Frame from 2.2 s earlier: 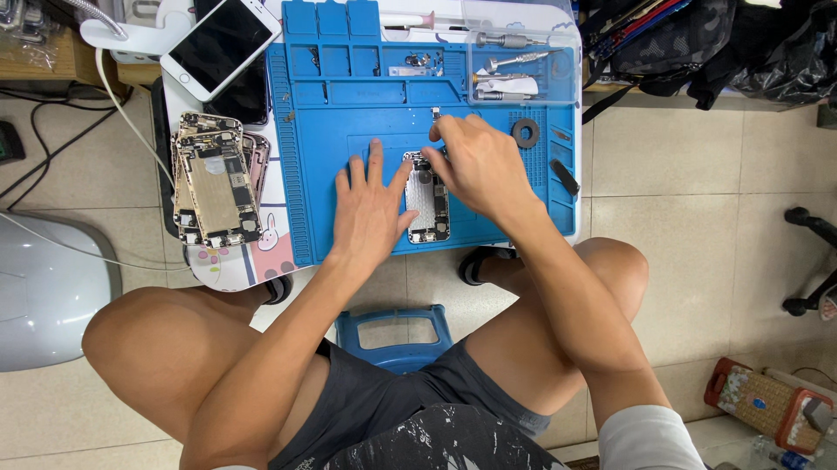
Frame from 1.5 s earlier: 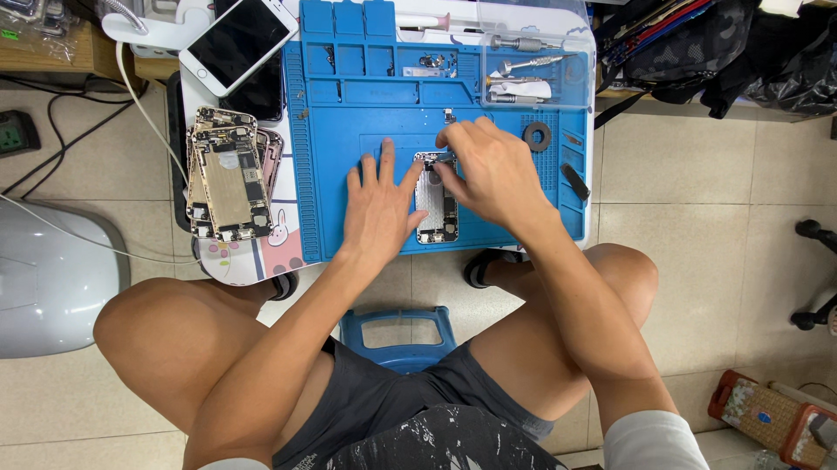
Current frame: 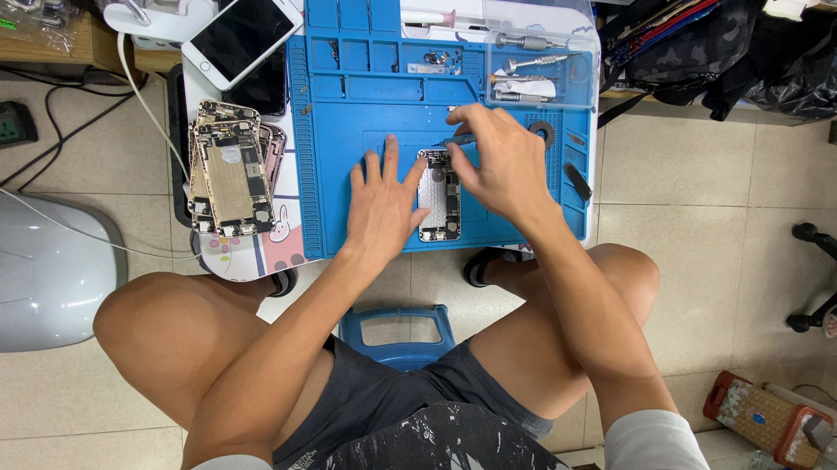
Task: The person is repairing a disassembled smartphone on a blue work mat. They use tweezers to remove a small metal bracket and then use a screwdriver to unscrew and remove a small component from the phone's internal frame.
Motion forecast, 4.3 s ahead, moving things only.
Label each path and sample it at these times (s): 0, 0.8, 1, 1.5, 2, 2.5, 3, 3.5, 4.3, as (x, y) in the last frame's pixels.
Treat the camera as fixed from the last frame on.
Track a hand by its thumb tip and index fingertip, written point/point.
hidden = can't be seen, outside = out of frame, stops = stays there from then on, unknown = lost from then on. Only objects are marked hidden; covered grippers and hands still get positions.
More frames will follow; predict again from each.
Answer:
curved metal tweezers: hidden hidden hidden hidden hidden (499, 149) (499, 149) (499, 149) (473, 160)
light blue precision screwdriver: (460, 138) (457, 138) (458, 136) (462, 135) (492, 131) (573, 148) (551, 166) (549, 172) (545, 183)
left hand: (427, 211)/(421, 161) (427, 212)/(411, 154) (427, 213)/(410, 152) (426, 215)/(415, 145) (428, 216)/(414, 144) (428, 214)/(412, 143) (430, 215)/(420, 159) (429, 217)/(421, 161) (430, 215)/(413, 160)
right hand: (451, 149)/(448, 125) (453, 137)/(454, 120) (452, 137)/(453, 121) (454, 139)/(455, 122) (481, 125)/(485, 121) (572, 151)/(574, 142) (551, 174)/(558, 175) (531, 151)/(544, 151) (467, 163)/(467, 159)

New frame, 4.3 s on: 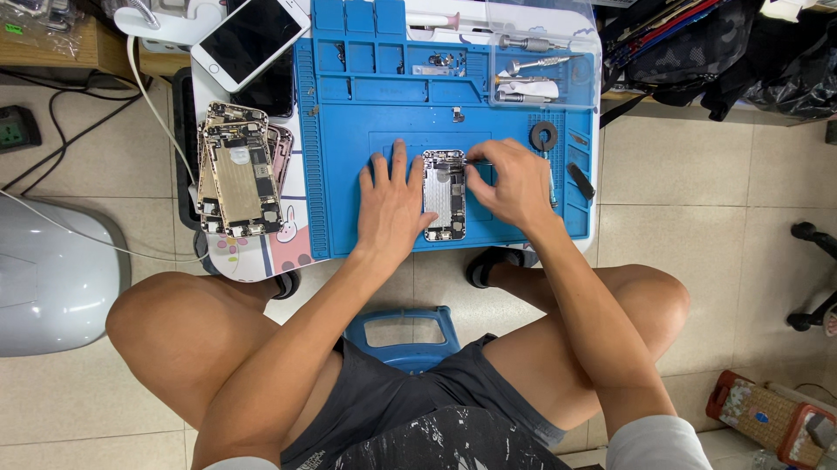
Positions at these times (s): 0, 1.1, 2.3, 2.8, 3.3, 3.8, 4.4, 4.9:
curved metal tweezers: (476, 161) (468, 162) (472, 161) (432, 134) (411, 138) stops
small silver metal bracket: hidden hidden hidden (404, 126) (379, 133) stops
left hand: (434, 216)/(417, 161) (433, 216)/(416, 160) (433, 218)/(417, 162) (434, 218)/(416, 164) (435, 223)/(413, 178) stops
right hand: (470, 164)/(471, 159) (463, 162)/(464, 163) (469, 158)/(467, 160) (435, 136)/(431, 135) (410, 137)/(408, 139) stops

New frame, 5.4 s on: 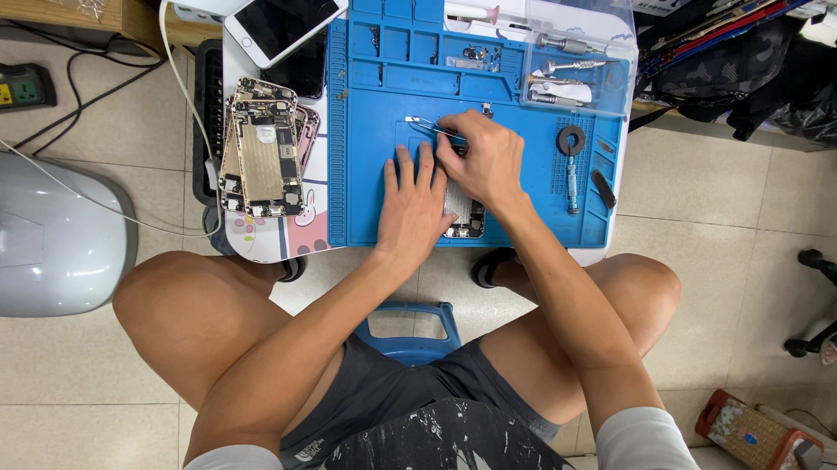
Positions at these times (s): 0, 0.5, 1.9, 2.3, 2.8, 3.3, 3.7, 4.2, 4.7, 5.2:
curved metal tweezers: (442, 129) (449, 130) (448, 129) (445, 128) (445, 128) (443, 128) (443, 128) (452, 125) (490, 112) (523, 127)
left hand: (455, 219)/(437, 171) (453, 219)/(439, 166) (454, 218)/(439, 167) (455, 218)/(438, 167) (455, 217)/(438, 166) (456, 218)/(437, 168) (454, 218)/(437, 168) (455, 218)/(440, 164) (455, 219)/(443, 161) (466, 213)/(436, 143)
right hand: (441, 132)/(439, 125) (447, 135)/(446, 125) (447, 136)/(445, 128) (444, 134)/(443, 126) (443, 136)/(441, 127) (441, 133)/(439, 124) (441, 133)/(437, 126) (452, 130)/(452, 121) (508, 117)/(498, 94) (509, 116)/(498, 122)

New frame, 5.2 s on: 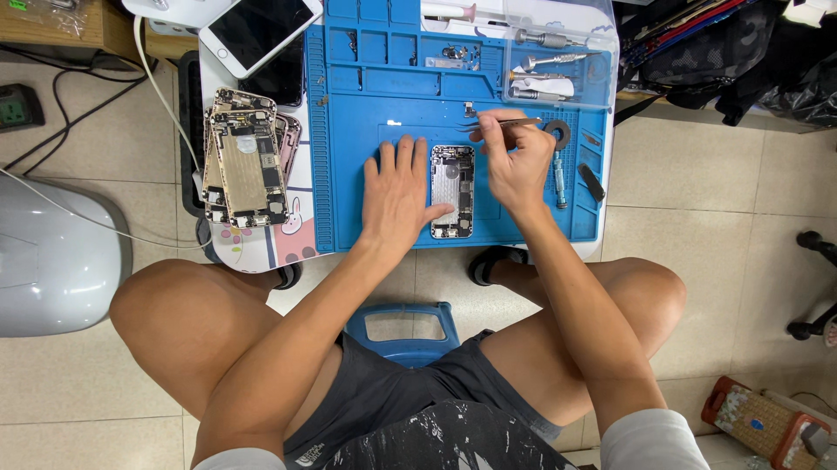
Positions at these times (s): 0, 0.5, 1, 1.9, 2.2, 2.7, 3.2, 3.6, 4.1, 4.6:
curved metal tweezers: (502, 124) (487, 130) (476, 133) (458, 136) (459, 134) (459, 134) (453, 131) (425, 140) stops
left hand: (452, 213)/(419, 144) (456, 208)/(419, 143) (449, 208)/(423, 143) (446, 209)/(426, 150) (447, 210)/(426, 150) (448, 210)/(426, 150) (447, 211)/(425, 151) (447, 222)/(422, 169) stops
right hand: (488, 114)/(477, 120) (473, 120)/(466, 124) (464, 127)/(459, 128) (445, 127)/(438, 129) (447, 126)/(440, 128) (446, 125)/(440, 127) (439, 122)/(432, 123) (413, 134)/(407, 132) stops

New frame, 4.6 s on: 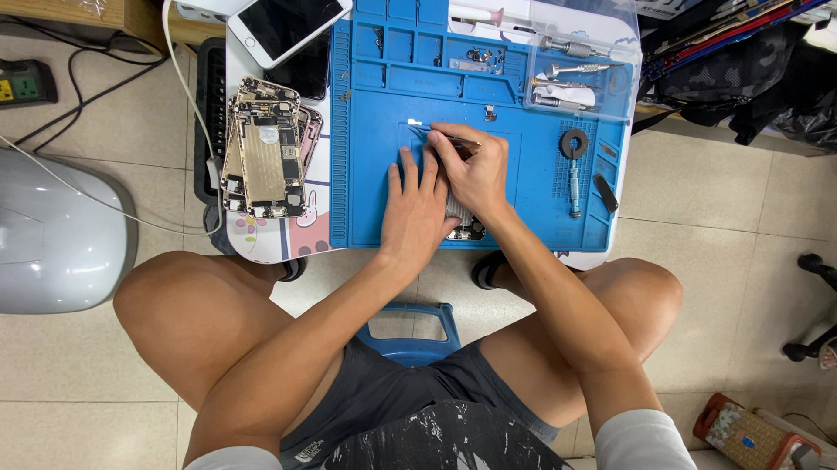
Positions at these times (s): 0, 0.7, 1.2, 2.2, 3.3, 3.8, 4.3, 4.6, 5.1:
curved metal tweezers: (446, 137) (449, 140) (448, 140) (447, 140) (441, 147) (440, 148) (439, 153) (459, 135) (460, 133)
right hand: (432, 134)/(429, 128) (437, 132)/(430, 133) (435, 133)/(428, 135) (435, 133)/(427, 135) (429, 141)/(421, 137) (428, 141)/(422, 140) (426, 147)/(423, 146) (442, 132)/(436, 132) (449, 125)/(445, 133)

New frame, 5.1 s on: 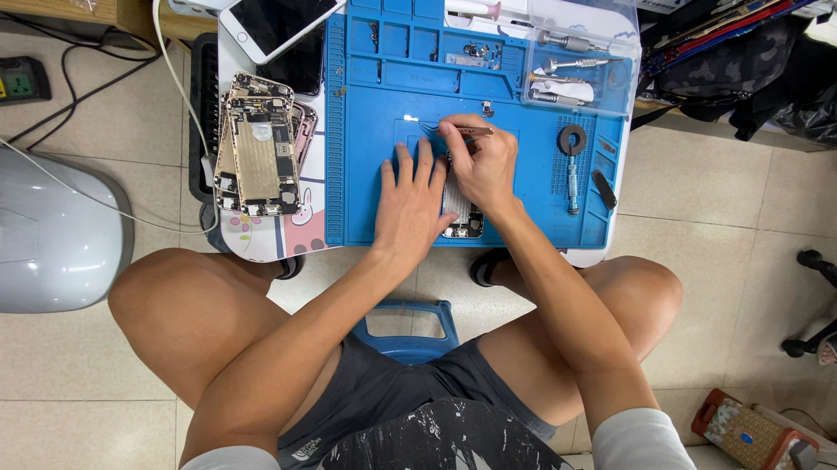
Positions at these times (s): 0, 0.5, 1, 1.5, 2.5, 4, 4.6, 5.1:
curved metal tweezers: (456, 129) (454, 130) (456, 131) (453, 133) (439, 131) (441, 132) (496, 138) (485, 143)
left hand: (456, 216)/(440, 160) (455, 218)/(439, 163) (455, 218)/(438, 163) (455, 218)/(439, 163) (457, 219)/(434, 177) (456, 220)/(433, 172) (456, 219)/(442, 159) unknown
right hand: (446, 121)/(442, 129) (443, 124)/(438, 128) (447, 122)/(440, 128) (443, 124)/(437, 127) (427, 127)/(421, 128) (429, 126)/(423, 129) (485, 129)/(476, 131) (472, 136)/(467, 137)

